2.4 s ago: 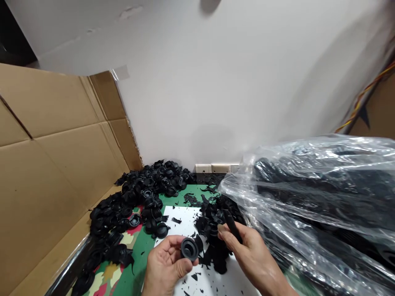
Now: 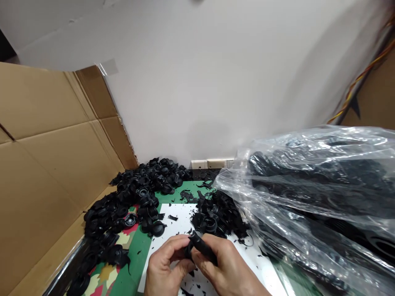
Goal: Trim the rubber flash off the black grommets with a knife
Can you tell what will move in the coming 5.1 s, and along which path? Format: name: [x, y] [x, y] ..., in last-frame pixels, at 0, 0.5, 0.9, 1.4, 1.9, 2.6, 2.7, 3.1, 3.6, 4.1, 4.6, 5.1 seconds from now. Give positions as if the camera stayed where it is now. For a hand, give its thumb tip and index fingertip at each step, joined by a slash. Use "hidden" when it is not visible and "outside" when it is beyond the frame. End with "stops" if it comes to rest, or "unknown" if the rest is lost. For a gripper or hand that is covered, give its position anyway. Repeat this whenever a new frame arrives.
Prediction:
black ribbed rubber grommet: [188, 251] [192, 254] [191, 248] [193, 255] [187, 247] [188, 247] [188, 247] [188, 249] [187, 256] [189, 260] [189, 249] [191, 250]
black-handled trimming tool: [204, 248] [202, 249] [209, 240] [204, 247] [223, 231] [219, 234] [219, 232] [213, 244] [200, 255] [194, 256] [222, 235] [215, 239]
left hand: [192, 261]/[192, 245] [189, 262]/[194, 256] [191, 260]/[187, 246] [184, 258]/[201, 247] [192, 258]/[180, 239] [193, 258]/[185, 236] [193, 258]/[183, 236] [194, 260]/[184, 238] [184, 260]/[190, 242] [187, 261]/[193, 251] [196, 258]/[185, 240] [198, 262]/[187, 241]
right hand: [195, 252]/[196, 265] [210, 258]/[204, 260] [198, 248]/[201, 257] [199, 259]/[198, 267] [217, 232]/[222, 243] [205, 229]/[214, 246] [205, 229]/[211, 243] [196, 244]/[200, 257] [199, 257]/[191, 265] [206, 262]/[198, 259] [207, 230]/[217, 245] [199, 240]/[199, 243]

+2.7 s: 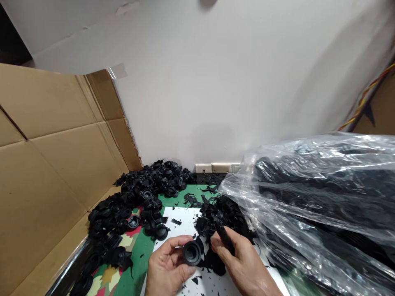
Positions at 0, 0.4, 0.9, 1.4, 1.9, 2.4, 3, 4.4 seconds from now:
black ribbed rubber grommet: [193, 252] [193, 254] [191, 261] [193, 265] [194, 254] [196, 255] [196, 257] [192, 252]
black-handled trimming tool: [225, 238] [219, 250] [204, 261] [198, 262] [228, 241] [221, 246] [212, 252] [235, 230]
left hand: [198, 264]/[188, 241] [199, 266]/[189, 242] [188, 265]/[195, 247] [191, 266]/[198, 257] [201, 264]/[189, 244] [203, 268]/[191, 245] [193, 258]/[195, 244] [190, 249]/[188, 240]
right hand: [211, 234]/[217, 249] [201, 249]/[205, 263] [203, 263]/[196, 271] [211, 268]/[203, 265] [213, 236]/[223, 252] [204, 245]/[204, 249] [198, 251]/[202, 267] [222, 229]/[227, 242]

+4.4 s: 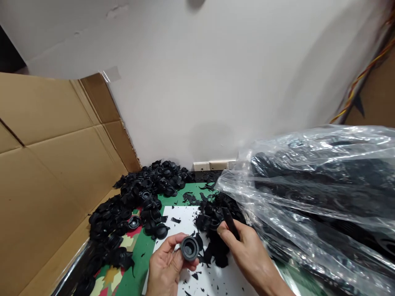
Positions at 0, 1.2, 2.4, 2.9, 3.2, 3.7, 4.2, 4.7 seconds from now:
black-handled trimming tool: [231, 225] [211, 251] [231, 229] [207, 255] [201, 260] [218, 239] [205, 259] [202, 257]
left hand: [187, 246]/[186, 238] [187, 251]/[186, 238] [192, 250]/[190, 239] [192, 253]/[191, 240] [195, 256]/[190, 245] [190, 249]/[189, 237] [196, 258]/[191, 238] [195, 255]/[189, 240]
right hand: [219, 226]/[223, 238] [200, 249]/[199, 265] [220, 226]/[224, 238] [199, 254]/[198, 267] [207, 262]/[199, 266] [211, 243]/[214, 252] [206, 262]/[199, 266] [215, 254]/[207, 253]

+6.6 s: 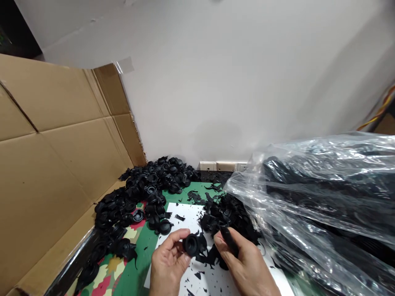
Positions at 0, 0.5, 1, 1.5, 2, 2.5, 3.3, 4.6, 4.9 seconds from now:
black ribbed rubber grommet: [191, 245] [193, 248] [199, 254] [199, 254] [196, 255] [197, 256] [195, 261] [196, 257] [199, 256]
black-handled trimming tool: [230, 241] [220, 250] [220, 251] [224, 244] [225, 245] [237, 239] [232, 254] [217, 244] [221, 242]
left hand: [194, 248]/[188, 233] [193, 259]/[189, 241] [202, 266]/[199, 244] [201, 257]/[200, 248] [197, 251]/[199, 255] [194, 252]/[199, 254] [200, 259]/[203, 261] [198, 260]/[199, 252] [202, 263]/[194, 248]
right hand: [217, 234]/[219, 250] [204, 250]/[204, 255] [202, 252]/[206, 262] [205, 242]/[212, 260] [207, 239]/[206, 246] [213, 245]/[210, 244] [209, 253]/[208, 261] [201, 253]/[206, 264] [205, 250]/[212, 264]

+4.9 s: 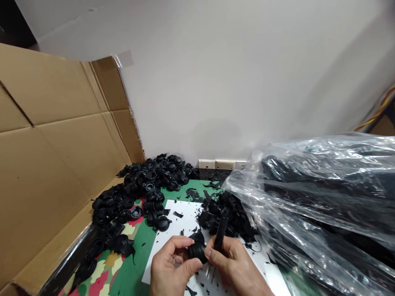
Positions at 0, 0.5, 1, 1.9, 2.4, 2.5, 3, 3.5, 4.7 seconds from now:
black ribbed rubber grommet: [197, 252] [197, 250] [198, 249] [196, 247] [195, 248] [192, 246] [196, 241] [199, 243] [195, 246]
black-handled trimming tool: [218, 238] [219, 236] [219, 233] [219, 236] [218, 235] [217, 236] [219, 232] stops
left hand: [199, 259]/[191, 244] [202, 255]/[191, 243] [201, 252]/[190, 241] [184, 244]/[185, 258] [189, 239]/[186, 253] [189, 230]/[187, 241] [200, 256]/[199, 233] [200, 246]/[202, 232] [199, 241]/[199, 242]
right hand: [202, 246]/[209, 259] [199, 244]/[205, 254] [201, 241]/[208, 253] [199, 243]/[205, 253] [199, 240]/[201, 253] [198, 242]/[197, 245] [201, 238]/[203, 249] [205, 233]/[210, 246] [201, 232]/[205, 250]

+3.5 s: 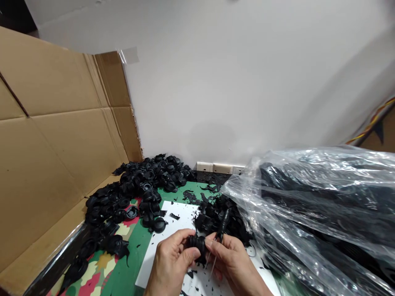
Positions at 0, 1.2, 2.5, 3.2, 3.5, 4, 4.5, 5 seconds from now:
black ribbed rubber grommet: [196, 247] [193, 249] [192, 253] [191, 254] stops
black-handled trimming tool: [219, 235] [217, 234] [238, 263] [235, 242] [234, 250] [250, 231] [237, 243] [232, 247]
left hand: [197, 250]/[200, 235] [196, 244]/[197, 245] [192, 250]/[197, 253] [193, 251]/[198, 254] [197, 252]/[199, 254] [195, 255]/[199, 253] [197, 256]/[200, 253] [201, 252]/[202, 255]
right hand: [204, 236]/[207, 250] [200, 235]/[202, 254] [209, 248]/[208, 256] [206, 243]/[209, 246] [207, 249]/[205, 255] [225, 228]/[222, 230] [209, 244]/[210, 246] [206, 249]/[206, 251]

